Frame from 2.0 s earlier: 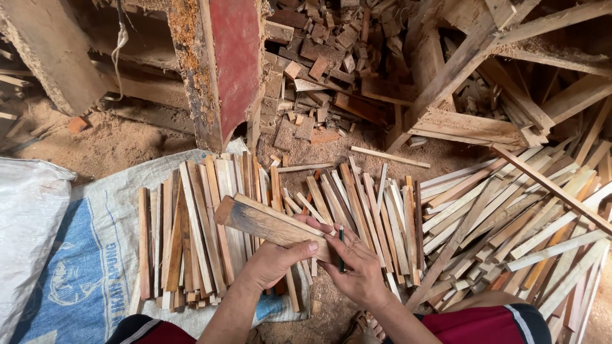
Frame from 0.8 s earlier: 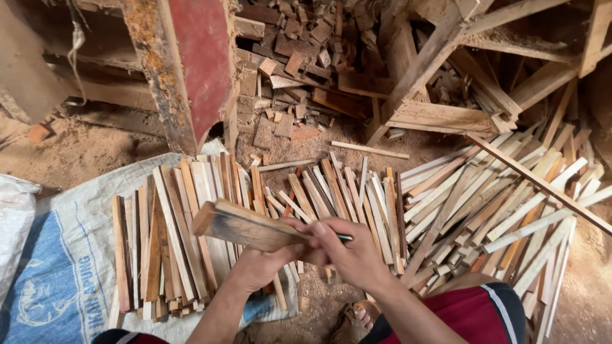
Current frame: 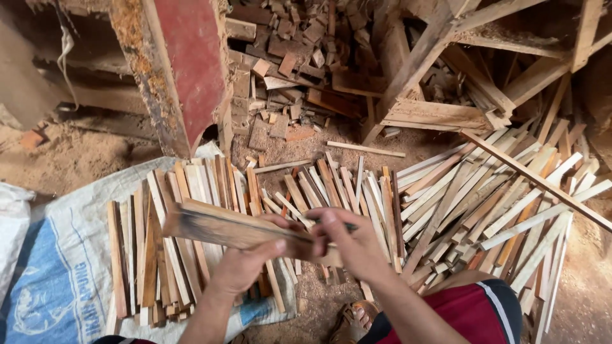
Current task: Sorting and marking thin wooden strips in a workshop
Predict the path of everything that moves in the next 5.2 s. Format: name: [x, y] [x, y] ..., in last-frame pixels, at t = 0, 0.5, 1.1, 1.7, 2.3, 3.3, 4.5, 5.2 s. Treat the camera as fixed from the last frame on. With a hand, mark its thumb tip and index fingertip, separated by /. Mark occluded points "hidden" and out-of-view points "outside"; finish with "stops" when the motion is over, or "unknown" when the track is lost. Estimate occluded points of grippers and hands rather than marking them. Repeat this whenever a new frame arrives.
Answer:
dark-stained wooden template board: [246, 235] [234, 230] [235, 231] [239, 231] [236, 232] [164, 250] [268, 242] [265, 223]
green pencil: [339, 226] [335, 229] [337, 231] [355, 232] [344, 236] hidden [331, 239] [312, 257]
pale cream wooden strip: [295, 212] [295, 212] [295, 212] [295, 212] [295, 212] [295, 212] [307, 197] [243, 204]
left hand: [284, 248]/[288, 224] [266, 237]/[268, 215] [275, 242]/[276, 218] [278, 240]/[279, 222] [272, 239]/[275, 220] [162, 220]/[163, 225] [282, 218]/[277, 215] [267, 212]/[269, 210]
right hand: [326, 218]/[304, 217] [315, 260]/[317, 226] [330, 231]/[312, 227] [340, 229]/[329, 239] [334, 239]/[332, 222] [204, 248]/[200, 240] [317, 242]/[317, 234] [288, 273]/[302, 234]

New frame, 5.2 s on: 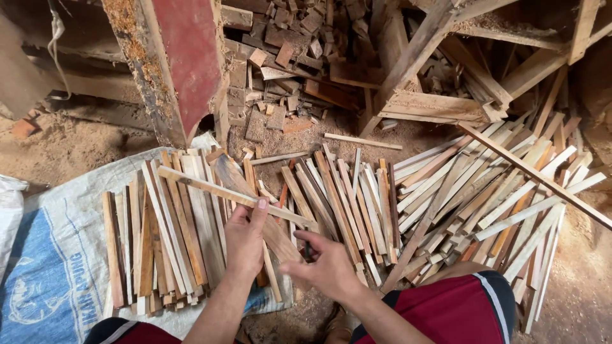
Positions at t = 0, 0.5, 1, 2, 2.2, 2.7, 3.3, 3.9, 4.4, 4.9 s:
dark-stained wooden template board: [261, 218] [321, 187] [313, 178] [241, 221] [239, 220] [252, 221] [225, 226] [207, 216] [223, 230] [193, 232]
green pencil: [308, 252] [341, 230] [332, 232] [311, 236] [321, 237] [299, 217] [307, 227] [348, 232] [298, 250] hidden
pale cream wooden strip: [237, 198] [220, 196] [236, 204] [239, 211] [243, 211] [251, 202] [218, 209] [216, 203] [252, 208] [212, 192]
left hand: [263, 206]/[265, 205] [250, 205]/[251, 192] [262, 215]/[263, 197] [285, 238]/[283, 217] [283, 238]/[283, 217] [304, 253]/[299, 227] [270, 240]/[275, 216] [247, 230]/[249, 199] [240, 228]/[227, 214] [199, 216]/[195, 209]
right hand: [284, 268]/[298, 230] [323, 229]/[327, 217] [320, 234]/[336, 208] [300, 261]/[302, 230] [302, 252]/[311, 220] [283, 217]/[268, 215] [295, 228]/[283, 232] [335, 230]/[327, 227] [285, 248]/[282, 250] [226, 236]/[220, 232]

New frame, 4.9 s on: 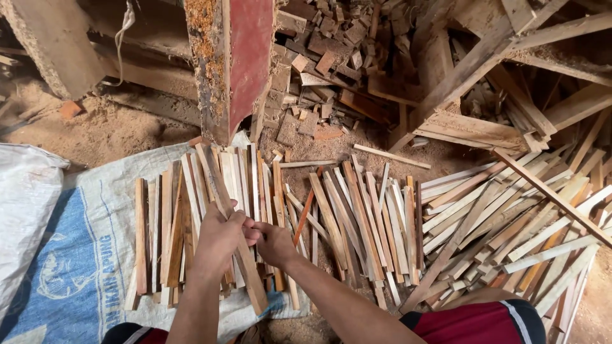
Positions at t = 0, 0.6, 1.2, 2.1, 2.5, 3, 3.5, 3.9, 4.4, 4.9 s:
dark-stained wooden template board: [230, 227] [252, 220] [282, 238] [302, 231] [312, 225] [314, 202] [321, 193] [280, 211] [280, 220] [285, 223]
green pencil: hidden hidden hidden [345, 260] [343, 256] [351, 248] [349, 246] [346, 243] [360, 246] [335, 220]
wide tan wooden strip: [328, 219] [328, 219] [338, 216] [307, 198] [273, 188] [281, 202] [313, 209] [315, 207] [322, 219] [317, 201]
left hand: [239, 213]/[234, 205] [258, 213]/[253, 205] [285, 223]/[269, 201] [298, 215]/[301, 203] [281, 205]/[275, 182] [272, 202]/[280, 190] [313, 233]/[309, 214] [324, 244]/[321, 213] [321, 244]/[321, 217] [340, 265]/[337, 248]
right hand: [257, 235]/[251, 230] [299, 238]/[297, 233] [345, 253]/[345, 254] [332, 263]/[332, 262] [334, 259]/[326, 252] [340, 251]/[336, 246] [343, 251]/[351, 226] [327, 265]/[335, 240] [335, 258]/[350, 228] [321, 218]/[305, 212]

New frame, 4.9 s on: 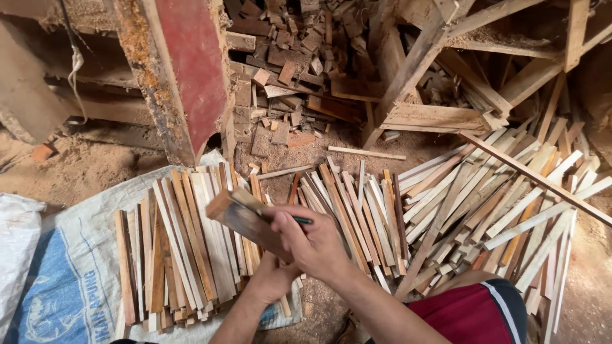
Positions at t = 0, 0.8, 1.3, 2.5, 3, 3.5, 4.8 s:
dark-stained wooden template board: [256, 229] [206, 224] [256, 223] [230, 239] [244, 231] [258, 235] [290, 190]
green pencil: [295, 219] [343, 239] hidden hidden [306, 237] hidden [328, 217]
wide tan wooden strip: [252, 202] [220, 207] [268, 222] hidden hidden hidden hidden
orange wooden strip: [294, 191] [294, 191] [294, 191] [278, 211] [256, 190] [212, 203] [210, 221]
left hand: [314, 263]/[312, 246] [259, 236]/[252, 207] [275, 238]/[276, 235] [230, 229]/[230, 223] [257, 222]/[256, 222] [257, 217]/[259, 208] [271, 232]/[272, 220]
right hand: [280, 219]/[265, 215] [334, 240]/[326, 247] [308, 250]/[300, 246] [276, 247]/[291, 241] [296, 243]/[292, 229] [296, 255]/[305, 255] [311, 249]/[323, 220]

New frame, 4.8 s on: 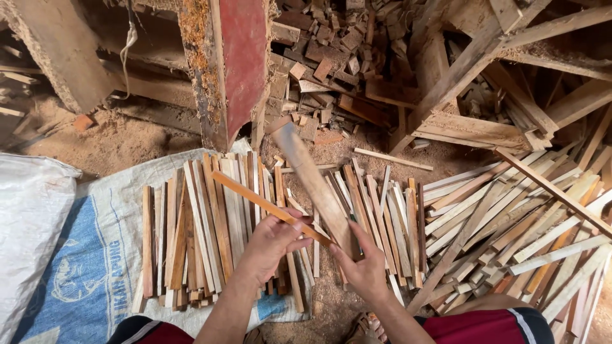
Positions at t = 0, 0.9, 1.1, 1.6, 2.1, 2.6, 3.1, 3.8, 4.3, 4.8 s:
dark-stained wooden template board: [318, 189] [269, 218] [268, 219] [281, 229] [267, 224] [250, 220] [262, 224] [265, 237] [237, 233] [259, 220]
green pencil: [353, 220] [336, 240] [334, 244] [324, 225] [326, 234] [371, 238] [323, 233] hidden hidden hidden
orange wooden strip: [273, 208] [271, 205] [273, 207] [298, 209] [284, 209] [275, 210] [282, 209] [285, 213] [273, 207] [291, 206]
pale pinkish wooden strip: [317, 229] [317, 229] [317, 229] [317, 229] [317, 229] [317, 229] [317, 229] [317, 229] [317, 229] [314, 194]
left hand: [297, 228]/[299, 216] [304, 241]/[306, 218] [304, 243]/[304, 219] [336, 268]/[335, 245] [319, 260]/[321, 243] [291, 237]/[291, 217] [312, 248]/[316, 244] [282, 243]/[276, 233] [242, 225]/[243, 215] [264, 216]/[267, 218]
right hand: [334, 250]/[348, 222] [318, 268]/[325, 240] [313, 273]/[322, 242] [319, 228]/[303, 214] [316, 233]/[301, 228] [362, 234]/[349, 233] [310, 232]/[296, 228] [315, 250]/[309, 261] [286, 233]/[288, 228] [309, 234]/[307, 229]

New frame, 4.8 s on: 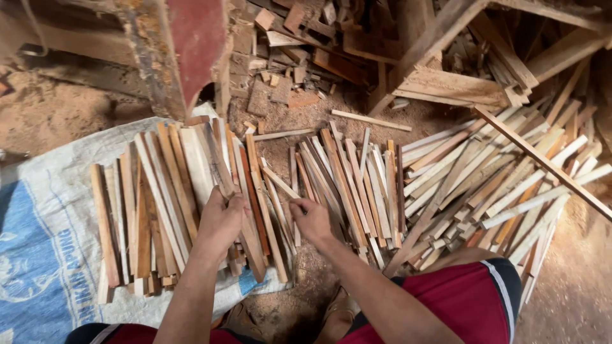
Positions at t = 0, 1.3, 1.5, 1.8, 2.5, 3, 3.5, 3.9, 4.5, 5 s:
dark-stained wooden template board: [232, 201] [291, 225] [291, 227] [289, 188] [304, 173] [300, 178] [250, 207] [255, 205] [233, 211] [248, 225]
green pencil: hidden hidden hidden hidden hidden hidden [328, 221] [332, 221] [330, 225] [292, 219]
pale pinkish wooden strip: [295, 194] [416, 253] hidden hidden [453, 329] hidden hidden hidden hidden hidden
left hand: [237, 196]/[241, 198] [290, 203]/[302, 204] [287, 205]/[303, 202] [295, 213]/[307, 205] [318, 253]/[331, 256] [294, 217]/[300, 202] [318, 245]/[317, 212] [318, 245]/[317, 216] [298, 231]/[296, 208] [324, 248]/[324, 237]
right hand: [289, 209]/[286, 203] [322, 228]/[314, 234] [311, 242]/[300, 251] [312, 228]/[301, 236] [329, 227]/[330, 199] [323, 236]/[333, 203] [304, 244]/[312, 219] [307, 250]/[317, 220] [310, 246]/[318, 219] [284, 225]/[267, 211]

